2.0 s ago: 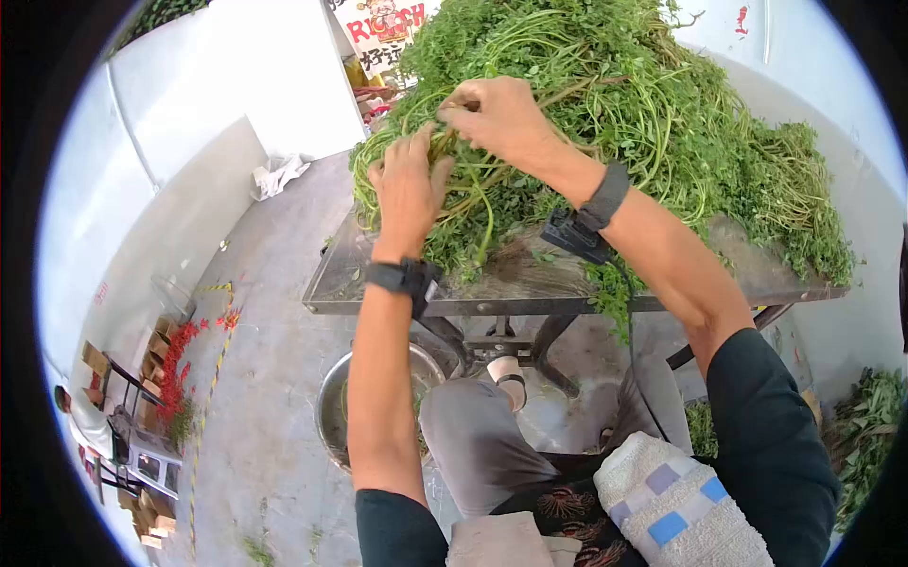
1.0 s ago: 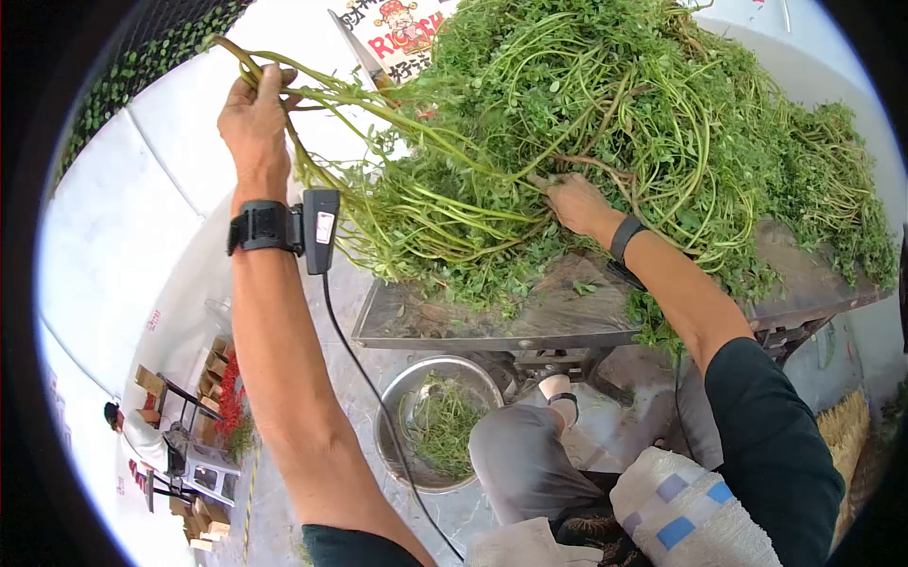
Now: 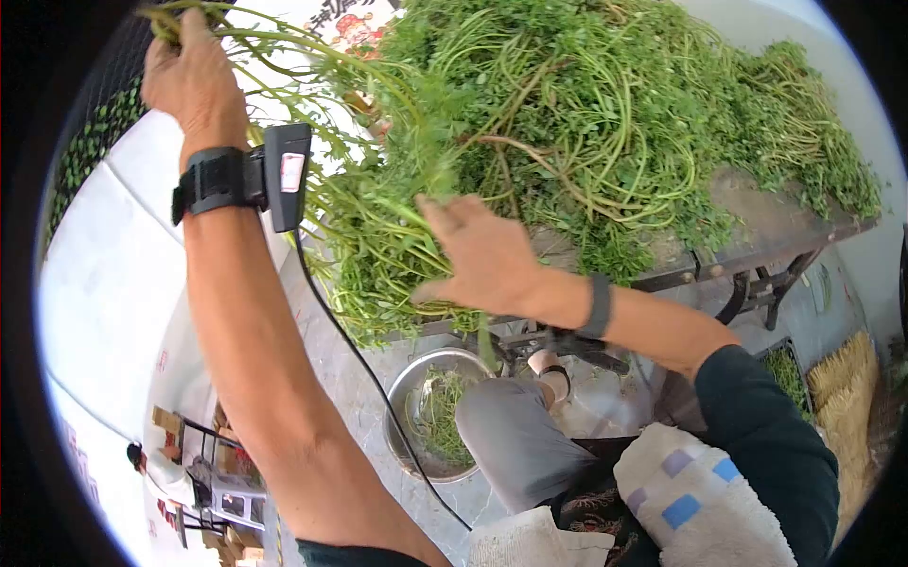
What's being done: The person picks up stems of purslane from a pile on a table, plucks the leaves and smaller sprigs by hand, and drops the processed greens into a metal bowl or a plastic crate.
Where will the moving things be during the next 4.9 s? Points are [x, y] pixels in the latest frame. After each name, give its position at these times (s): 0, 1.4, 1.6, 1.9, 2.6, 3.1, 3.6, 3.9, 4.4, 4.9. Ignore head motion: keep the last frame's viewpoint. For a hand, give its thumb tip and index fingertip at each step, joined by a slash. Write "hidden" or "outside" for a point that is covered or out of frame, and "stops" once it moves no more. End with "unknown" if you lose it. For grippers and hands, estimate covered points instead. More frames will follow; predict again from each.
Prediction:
yellow-green purslane stem bunch: [348, 149] [417, 245] [422, 232] [424, 227] [423, 234] stops
branching purslane plant with brown root: [567, 177] [637, 137] [633, 134] [629, 149] stops
single green purslane stem: hidden hidden hidden hidden [796, 188] [696, 283] [511, 290] [518, 303] [544, 318] [590, 269]
handful of leafy purslane sprigs: hidden hidden hidden hidden hidden hidden hidden [607, 308] [649, 306] [643, 305]
left hand: [192, 18]/[195, 19] [331, 247]/[327, 254] [348, 238]/[331, 260] [396, 232]/[350, 243] [385, 248]/[375, 252] [606, 309]/[598, 263] [508, 275]/[533, 278] [522, 284]/[547, 292] [553, 306]/[572, 309] [579, 276]/[577, 260]
right hand: [421, 277]/[424, 198] [763, 143]/[763, 140] [776, 158]/[771, 148] [776, 145]/[780, 156] [788, 139]/[789, 146] [744, 201]/[716, 173] [639, 262]/[622, 252] [613, 301]/[605, 286] [657, 273]/[655, 273] [611, 257]/[598, 231]

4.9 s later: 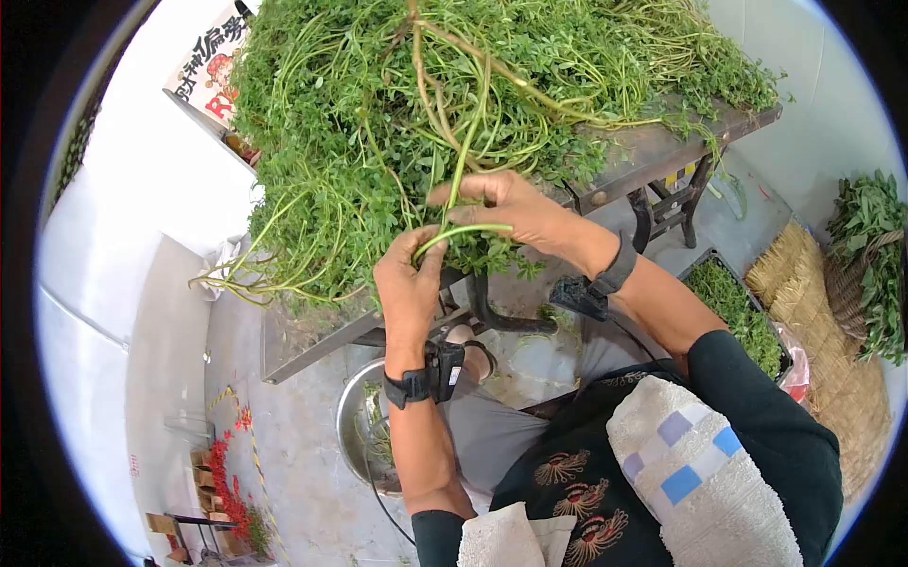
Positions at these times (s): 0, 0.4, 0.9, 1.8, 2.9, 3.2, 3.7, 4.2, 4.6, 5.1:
branching purslane plant with brown root: [461, 99] [464, 93] [470, 114] [455, 108] [453, 116] [453, 118] [451, 101] [448, 97] [435, 100] [420, 162]
single green purslane stem: [447, 234] [475, 270] [514, 296] [446, 243] [427, 263] [444, 267] [405, 340] [456, 233] hidden hidden
handful of leafy purslane sprigs: [511, 252] [520, 244] [576, 258] [569, 276] [574, 272] [559, 303] [625, 218] [644, 134] [589, 168] [635, 145]
left hand: [437, 244]/[432, 229] [458, 248]/[442, 239] [510, 262]/[501, 248] [376, 162]/[409, 160] [469, 215]/[489, 227] [469, 221]/[491, 235] [405, 235]/[432, 259] [497, 157]/[515, 160] [526, 105]/[521, 108] [368, 140]/[386, 133]
right hand: [455, 212]/[442, 192] [470, 214]/[451, 207] [548, 236]/[533, 224] [520, 257]/[493, 251] [550, 208]/[536, 219] [525, 282]/[514, 279] [621, 156]/[614, 169] [618, 99]/[611, 91] [573, 136]/[561, 127] [611, 105]/[605, 104]

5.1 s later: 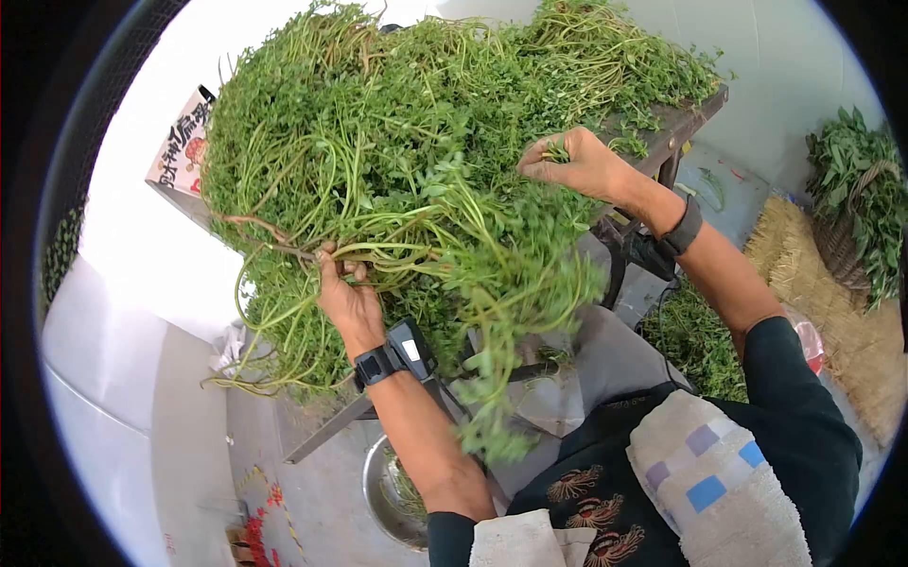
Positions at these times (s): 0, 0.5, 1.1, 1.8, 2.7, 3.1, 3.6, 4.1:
handful of leafy purslane sprigs: [560, 198] [557, 262] [527, 286] [513, 292] [551, 336] [567, 327] [567, 329] [560, 316]
left hand: [319, 253]/[334, 243] [340, 258]/[354, 251] [337, 268]/[358, 261] [429, 254]/[442, 257] [436, 249]/[454, 244] [420, 250]/[440, 241] [431, 249]/[446, 245] [445, 241]/[448, 247]
right hand: [526, 167]/[523, 164] [510, 237]/[517, 233] [483, 279]/[486, 276] [483, 273]/[467, 246] [507, 308]/[503, 311] [539, 307]/[538, 309] [546, 288]/[549, 287] [516, 279]/[519, 283]

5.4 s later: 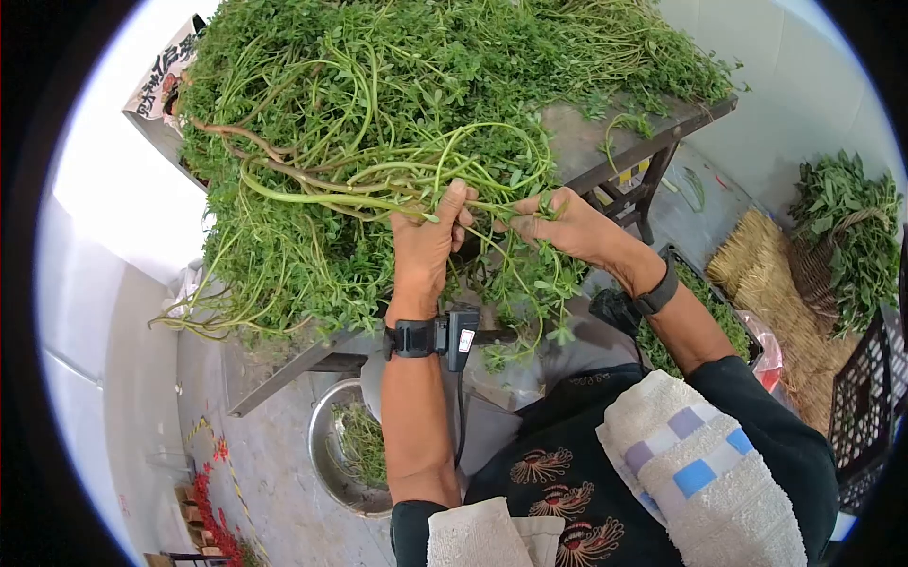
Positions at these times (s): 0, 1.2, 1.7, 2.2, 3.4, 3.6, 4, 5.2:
branching purslane plant with brown root: [376, 181] [344, 196] [369, 195] [421, 183] [404, 194] [389, 189] [383, 190] [373, 194]
handful of leafy purslane sprigs: [546, 266] [557, 247] [530, 303] [592, 264] hidden hidden hidden hidden
left hand: [461, 181]/[462, 192] [400, 172]/[427, 184] [416, 171]/[435, 181] [399, 179]/[413, 191] [426, 182]/[427, 203] [421, 191]/[423, 218] [415, 200]/[411, 231] [422, 175]/[439, 183]
right hand: [515, 225]/[506, 231] [547, 185]/[540, 178] [504, 255]/[506, 257] [608, 204]/[595, 215] [713, 321]/[716, 296] [689, 273]/[687, 260] [603, 233]/[599, 206] [692, 262]/[696, 261]

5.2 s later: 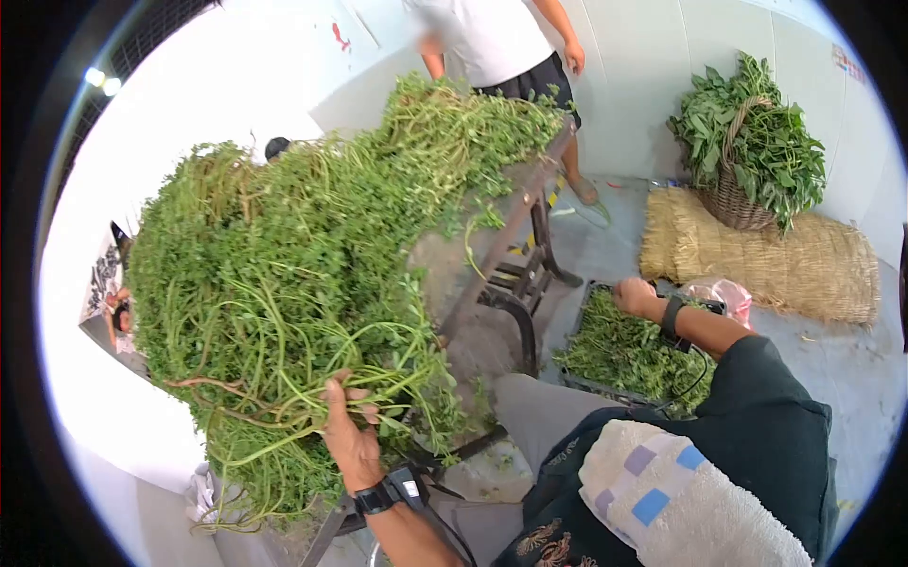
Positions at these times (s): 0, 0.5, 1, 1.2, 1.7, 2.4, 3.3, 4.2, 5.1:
branching purslane plant with brown root: [305, 404] [304, 407] [297, 414] [295, 414] [295, 417] [295, 419] [289, 422] [284, 430] [327, 406]
left hand: [328, 379]/[346, 373] [328, 382]/[347, 369] [325, 386]/[346, 375] [321, 387]/[342, 373] [318, 389]/[339, 379] [317, 391]/[343, 383] [296, 400]/[326, 388] [299, 409]/[336, 415] [332, 395]/[340, 369]
right hand: [601, 295]/[606, 291] [432, 353]/[427, 349] [424, 395]/[426, 400] [426, 400]/[426, 400] [411, 373]/[407, 377] [427, 343]/[429, 340] [427, 348]/[424, 341] [379, 362]/[389, 370] [380, 385]/[389, 390]

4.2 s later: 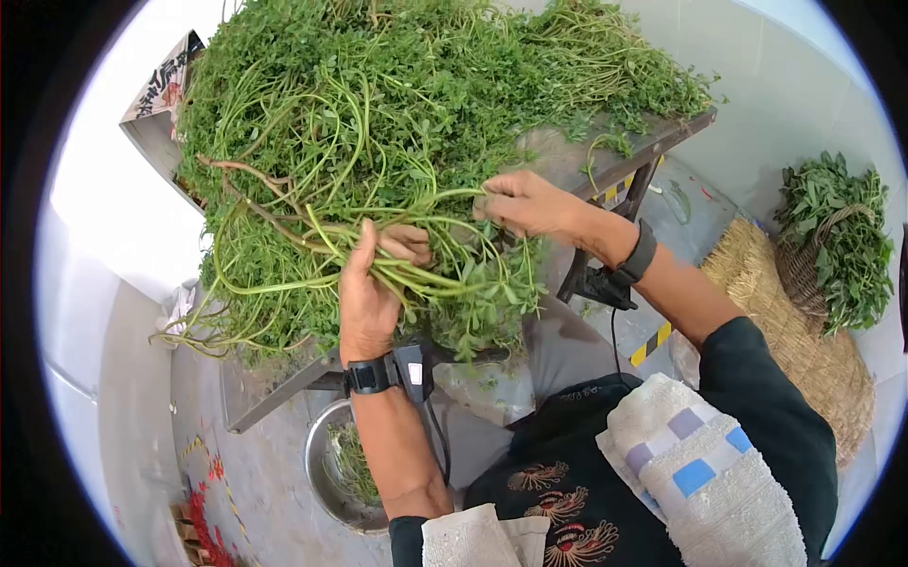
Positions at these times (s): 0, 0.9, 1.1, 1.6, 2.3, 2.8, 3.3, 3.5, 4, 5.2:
branching purslane plant with brown root: [326, 241] [396, 231] [400, 229] [385, 244] [340, 242] [309, 242] [301, 245] [295, 246] [291, 246] [295, 254]
left hand: [360, 222]/[401, 246] [407, 222]/[422, 202] [401, 215]/[411, 209] [370, 221]/[380, 243] [424, 253]/[423, 242] [367, 235]/[384, 240] [368, 231]/[378, 238] [349, 231]/[362, 235] [340, 233]/[356, 236] [309, 250]/[325, 283]
right hand: [478, 210]/[481, 225] [468, 235]/[468, 247] [464, 237]/[467, 235] [444, 225]/[446, 241] [422, 268]/[423, 276] [424, 267]/[419, 270] [414, 240]/[417, 253] [415, 252]/[424, 266] [420, 246]/[429, 249] [403, 248]/[418, 232]

